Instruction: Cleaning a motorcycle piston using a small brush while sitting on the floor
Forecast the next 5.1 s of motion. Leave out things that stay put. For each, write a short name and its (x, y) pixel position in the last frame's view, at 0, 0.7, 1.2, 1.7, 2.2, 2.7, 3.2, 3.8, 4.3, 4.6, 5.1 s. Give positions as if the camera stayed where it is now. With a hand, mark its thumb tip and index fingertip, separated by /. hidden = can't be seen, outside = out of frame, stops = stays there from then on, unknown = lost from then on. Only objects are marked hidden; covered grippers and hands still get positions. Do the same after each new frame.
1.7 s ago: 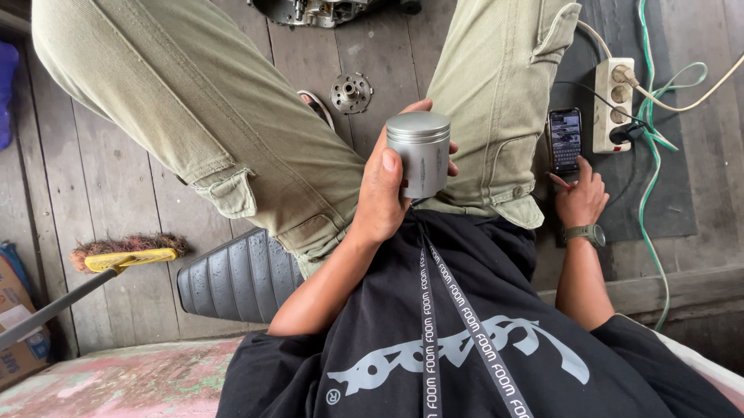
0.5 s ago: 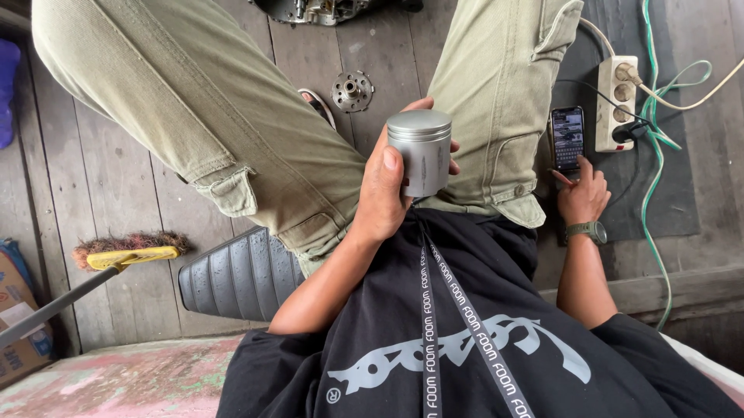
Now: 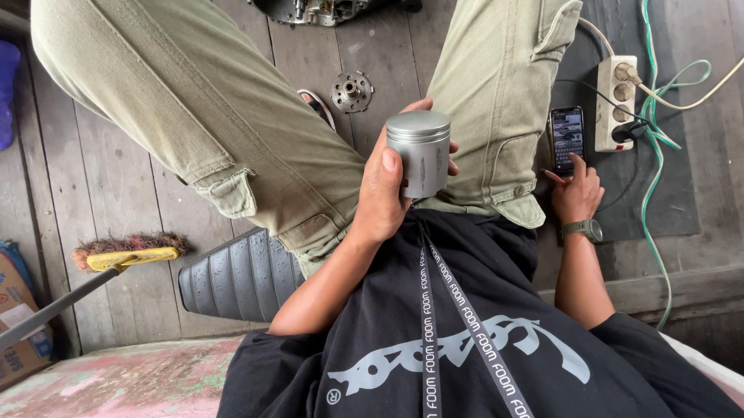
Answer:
right hand: (564, 176)/(572, 152) (560, 179)/(561, 153) (565, 173)/(582, 156) (562, 173)/(573, 154) (558, 173)/(561, 151) (568, 171)/(580, 148) (573, 170)/(582, 143) (569, 165)/(584, 145) (579, 166)/(594, 147) (569, 166)/(582, 145) (566, 163)/(585, 148)

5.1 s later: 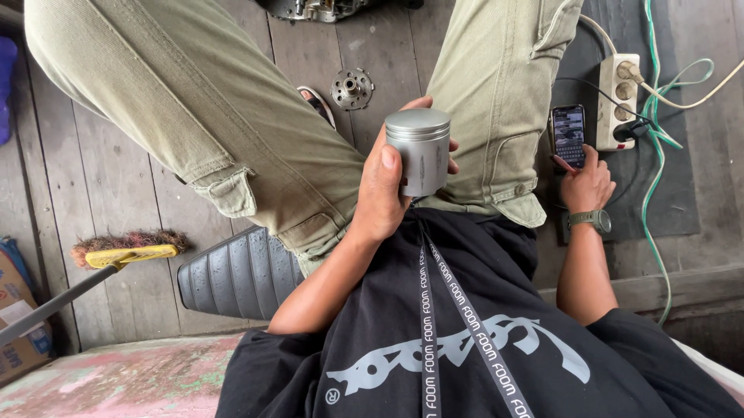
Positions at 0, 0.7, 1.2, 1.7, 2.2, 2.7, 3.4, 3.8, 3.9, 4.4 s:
silver motorcycle piston: (418, 151) (419, 141) (418, 60) (444, 35) (435, 42) (426, 57) (426, 59) (427, 60) (425, 62) (419, 64)
small reddish brush: hidden (590, 126) (454, 87) (484, 61) (480, 62) (469, 66) (472, 62) (458, 85) (468, 65) (458, 72)
left hand: (390, 152)/(428, 103) (391, 132)/(428, 96) (387, 38)/(423, 22) (418, 5)/(447, 9) (408, 17)/(438, 16) (394, 40)/(427, 23) (393, 43)/(428, 23) (393, 44)/(427, 26) (391, 45)/(426, 27) (384, 47)/(419, 26)
right hand: (568, 162)/(586, 147) (579, 141)/(598, 123) (483, 90)/(489, 71) (508, 61)/(509, 44) (502, 62)/(503, 48) (493, 58)/(488, 50) (495, 54)/(492, 45) (488, 67)/(485, 57) (494, 56)/(490, 45) (485, 60)/(481, 50)

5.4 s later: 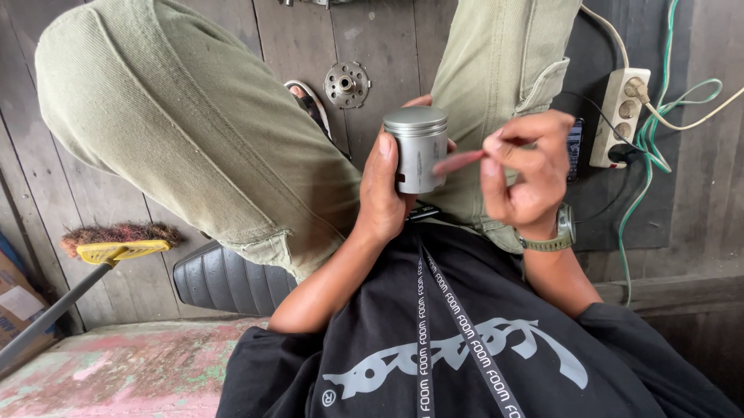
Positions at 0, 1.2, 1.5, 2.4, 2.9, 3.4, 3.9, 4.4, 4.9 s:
silver motorcycle piston: (417, 149) (418, 199) (420, 213) (414, 241) (414, 238) (415, 232) (412, 229) (405, 228) (404, 230)
small reddish brush: (458, 161) (455, 220) (449, 244) (447, 248) (446, 245) (439, 255) (446, 247) (451, 232) (444, 233)
left hand: (382, 139)/(424, 99) (376, 196)/(417, 148) (372, 210)/(412, 159) (385, 252)/(422, 181) (383, 245)/(423, 179) (380, 236)/(417, 175) (377, 235)/(415, 175) (374, 235)/(416, 173) (395, 247)/(410, 171)
right hand: (488, 154)/(484, 143) (479, 227)/(476, 207) (475, 244)/(472, 224) (467, 247)/(473, 229) (470, 245)/(472, 224) (464, 253)/(467, 237) (466, 251)/(467, 236) (470, 243)/(470, 228) (463, 237)/(465, 227)

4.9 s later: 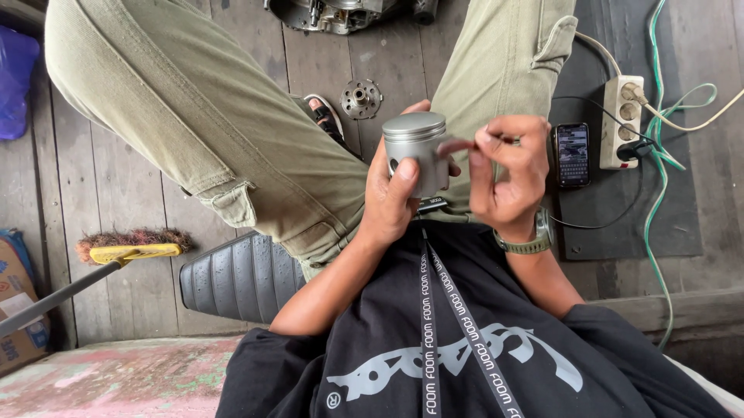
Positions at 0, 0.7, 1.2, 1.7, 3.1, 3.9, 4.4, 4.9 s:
silver motorcycle piston: (416, 153) (417, 152) (416, 156) (418, 155) (434, 155) (455, 157) (431, 152) (406, 141)
small reddish brush: (456, 146) (456, 157) (459, 149) (462, 141) (476, 156) (497, 165) (474, 162) (452, 148)
left hand: (407, 160)/(421, 100) (408, 157)/(419, 97) (405, 163)/(424, 105) (404, 159)/(427, 103) (401, 156)/(439, 95) (434, 158)/(471, 98) (407, 159)/(439, 92) (375, 150)/(405, 78)
right hand: (475, 147)/(476, 136) (475, 150)/(472, 139) (476, 148)/(474, 137) (482, 142)/(477, 132) (505, 128)/(497, 123) (535, 149)/(531, 129) (505, 151)/(501, 134) (480, 132)/(478, 118)

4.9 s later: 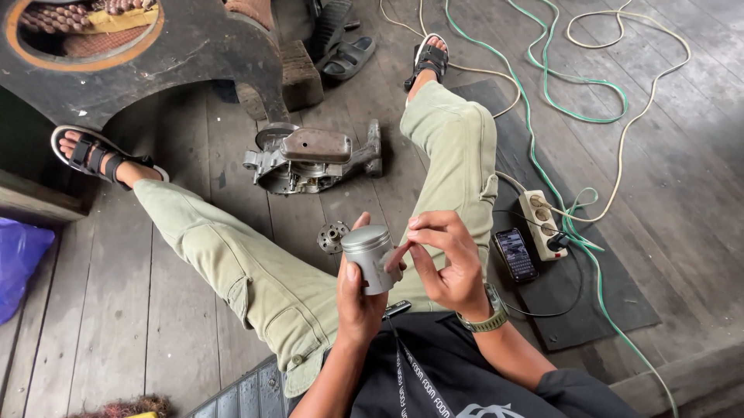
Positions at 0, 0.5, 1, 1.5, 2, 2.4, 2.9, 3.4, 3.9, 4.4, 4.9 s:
right hand: (414, 242)/(409, 233) (412, 248)/(418, 242) (412, 254)/(415, 249) (415, 251)/(418, 246) (404, 247)/(409, 244) (403, 247)/(405, 244) (402, 247)/(403, 244) (414, 241)/(417, 240) (410, 238)/(413, 238) (409, 253)/(411, 251) (411, 256)/(414, 253)

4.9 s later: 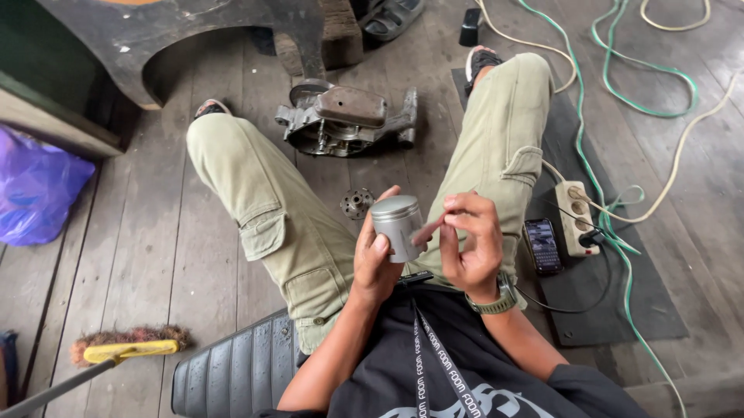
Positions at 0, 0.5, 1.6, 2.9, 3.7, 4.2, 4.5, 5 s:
left hand: (378, 239)/(392, 187) (377, 236)/(394, 187) (375, 234)/(393, 187) (368, 235)/(394, 190) (370, 235)/(396, 187) (370, 241)/(398, 192) (364, 237)/(393, 190) (363, 238)/(393, 191)
right hand: (444, 225)/(447, 222) (443, 222)/(444, 220) (440, 225)/(442, 222) (433, 223)/(436, 222) (432, 217)/(436, 207) (432, 219)/(433, 211) (426, 222)/(433, 218) (429, 222)/(431, 223)

